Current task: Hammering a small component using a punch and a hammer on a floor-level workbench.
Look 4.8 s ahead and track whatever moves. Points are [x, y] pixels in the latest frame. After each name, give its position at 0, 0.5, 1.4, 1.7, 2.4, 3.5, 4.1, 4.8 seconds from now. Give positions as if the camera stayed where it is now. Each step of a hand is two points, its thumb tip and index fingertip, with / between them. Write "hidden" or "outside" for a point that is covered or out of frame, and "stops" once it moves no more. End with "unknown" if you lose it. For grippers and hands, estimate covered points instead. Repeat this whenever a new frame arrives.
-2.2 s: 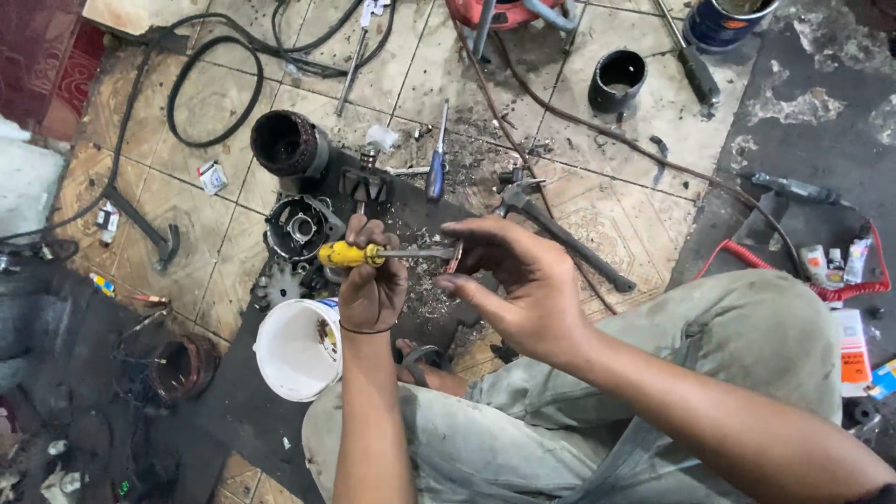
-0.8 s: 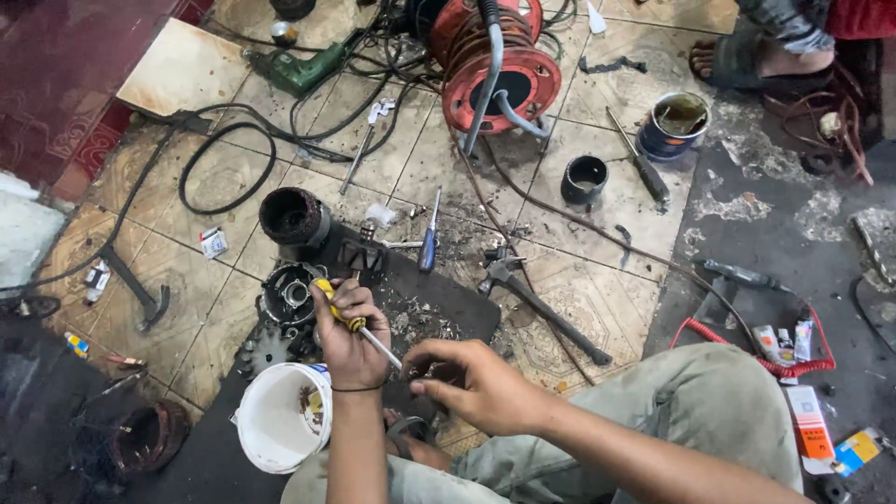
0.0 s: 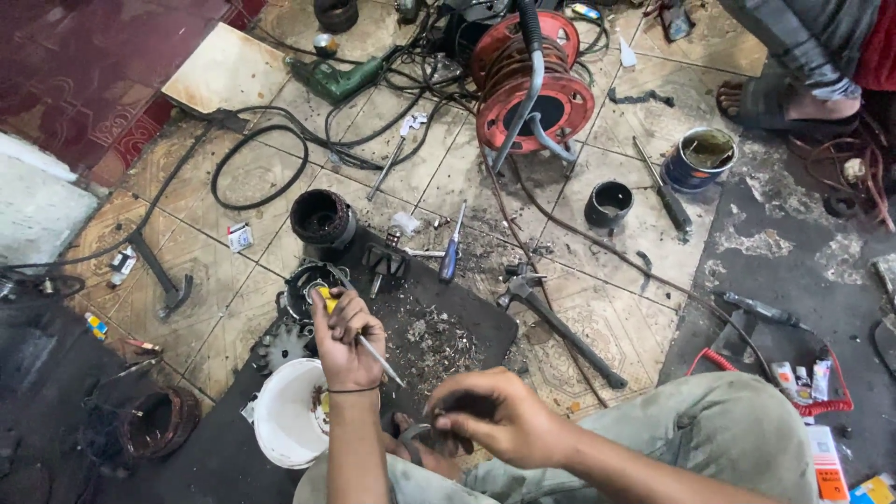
yellow-handled screwdriver: [358, 336] [391, 327] [544, 322] [583, 308] [598, 318] [429, 290] [439, 286] [438, 287]
small copper wire piece: [437, 414] [440, 389] [355, 322] [344, 338] [327, 376] hidden hidden hidden
left hand: [313, 294]/[328, 294] [371, 287]/[376, 292] [530, 343]/[524, 341] [540, 378]/[539, 377] [601, 310]/[603, 316] [442, 294]/[430, 297] [450, 292]/[438, 288] [448, 290]/[441, 283]
right hand: [442, 430]/[430, 422] [445, 408]/[432, 388] [362, 321]/[364, 311] [350, 325]/[355, 322] [342, 336]/[339, 315] [533, 344]/[532, 336] [513, 391]/[494, 361] [522, 361]/[521, 345]

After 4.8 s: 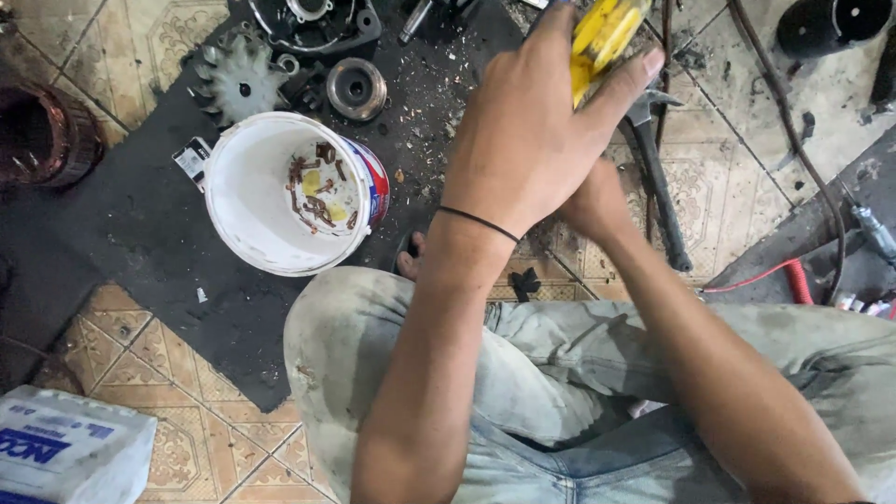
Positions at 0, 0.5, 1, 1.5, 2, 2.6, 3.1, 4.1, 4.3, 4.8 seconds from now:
yellow-handled screwdriver: [599, 49] [622, 40] [608, 68] [571, 81] [578, 88] [576, 96] [582, 112] [597, 124] stops
claw hammer with black handle: [654, 171] [654, 171] [654, 171] [654, 171] [738, 144] [734, 142] [855, 143] hidden hidden hidden
left hand: [644, 69]/[592, 40] [671, 47]/[647, 10] [634, 83]/[610, 7] [569, 109]/[584, 39] [577, 117]/[594, 51] [577, 117]/[591, 56] [569, 133]/[604, 72] [588, 146]/[608, 88] stops
right hand: [559, 186]/[563, 164] [595, 161]/[604, 159] [592, 156]/[591, 135] [624, 139]/[668, 113] [614, 147]/[631, 143] [612, 147]/[628, 143] [646, 126]/[658, 120] [791, 177]/[812, 115] [815, 170]/[846, 99] [771, 198]/[774, 130]

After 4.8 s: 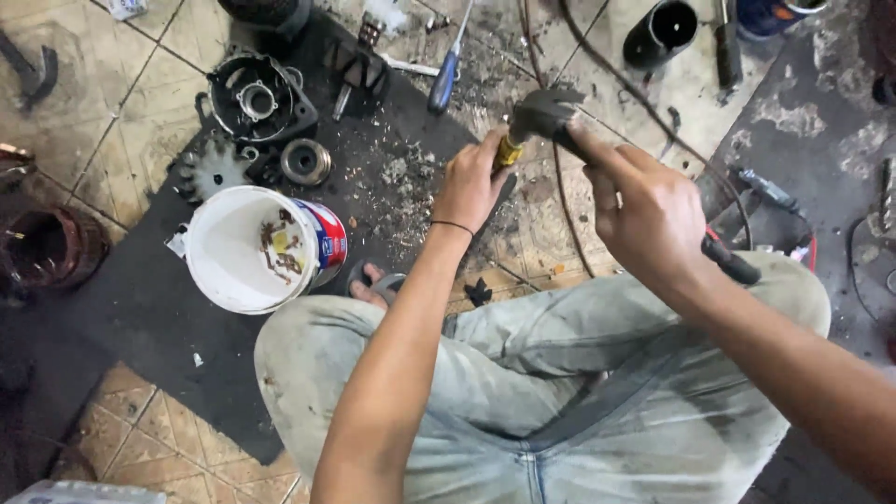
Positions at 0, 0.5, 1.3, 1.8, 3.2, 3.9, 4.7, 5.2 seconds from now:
yellow-handled screwdriver: [507, 153] [509, 148] [495, 142] [486, 130] [490, 141] [500, 139] [485, 123] [406, 124]
claw hammer with black handle: [616, 175] [644, 127] [604, 144] [611, 140] [613, 133] [620, 145] [624, 147] [570, 192]
left hand: [508, 166]/[506, 124] [505, 169]/[503, 127] [495, 166]/[488, 125] [488, 153]/[479, 110] [495, 161]/[487, 121] [504, 158]/[493, 121] [494, 151]/[472, 117] [420, 139]/[398, 109]
right hand: [611, 171]/[586, 123] [641, 150]/[637, 90] [599, 151]/[611, 96] [599, 143]/[612, 93] [606, 128]/[583, 71] [615, 140]/[623, 98] [595, 151]/[607, 114] [527, 187]/[525, 162]

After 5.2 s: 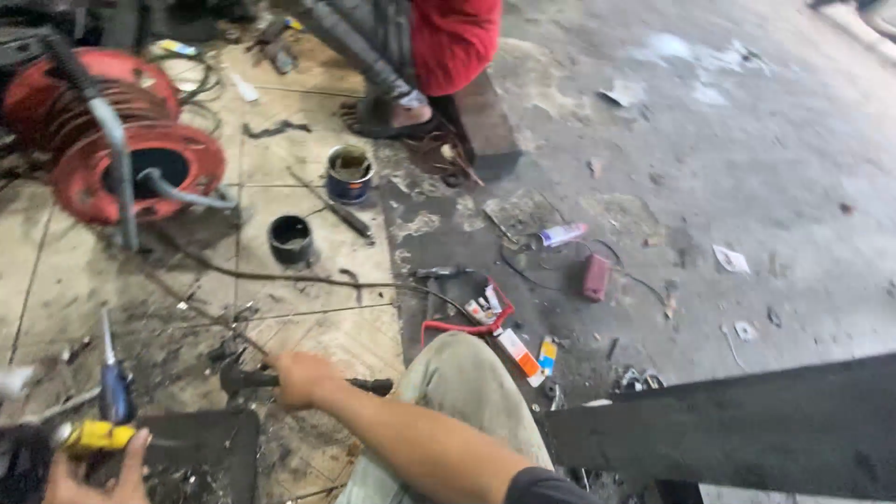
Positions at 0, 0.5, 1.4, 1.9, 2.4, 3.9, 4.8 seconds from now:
yellow-handled screwdriver: [115, 438] [129, 426] [80, 460] [89, 459] [82, 468] outside [31, 499]
claw hammer with black handle: [301, 381] [322, 383] stops
small dark metal component: hidden hidden hidden [149, 398] [144, 402] [171, 406] [134, 429]
left hand: [144, 437]/[94, 433] [147, 425]/[97, 417] [132, 437]/[103, 447] [154, 412]/[141, 406] [142, 419]/[137, 416] [36, 465]/[42, 447] [121, 453]/[113, 446]
right hand: [287, 390]/[273, 371] [251, 441]/[228, 430] [164, 413]/[157, 394] [157, 388]/[161, 375] [154, 402]/[152, 389] [178, 403]/[174, 397] [163, 426]/[150, 413]

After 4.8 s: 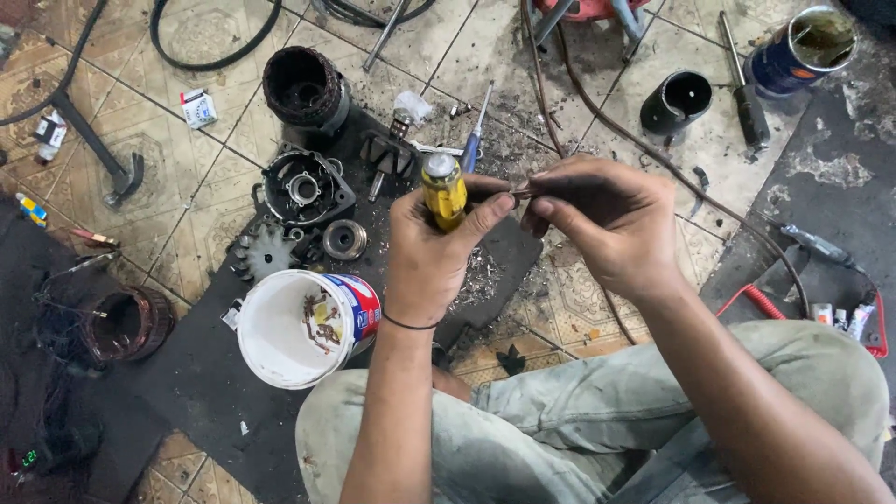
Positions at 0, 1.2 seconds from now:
yellow-handled screwdriver: [445, 196] [492, 186]
small dark metal component: [521, 193] [520, 239]
left hand: [510, 207]/[502, 196] [503, 202]/[481, 165]
right hand: [534, 206]/[536, 188] [527, 249]/[524, 235]

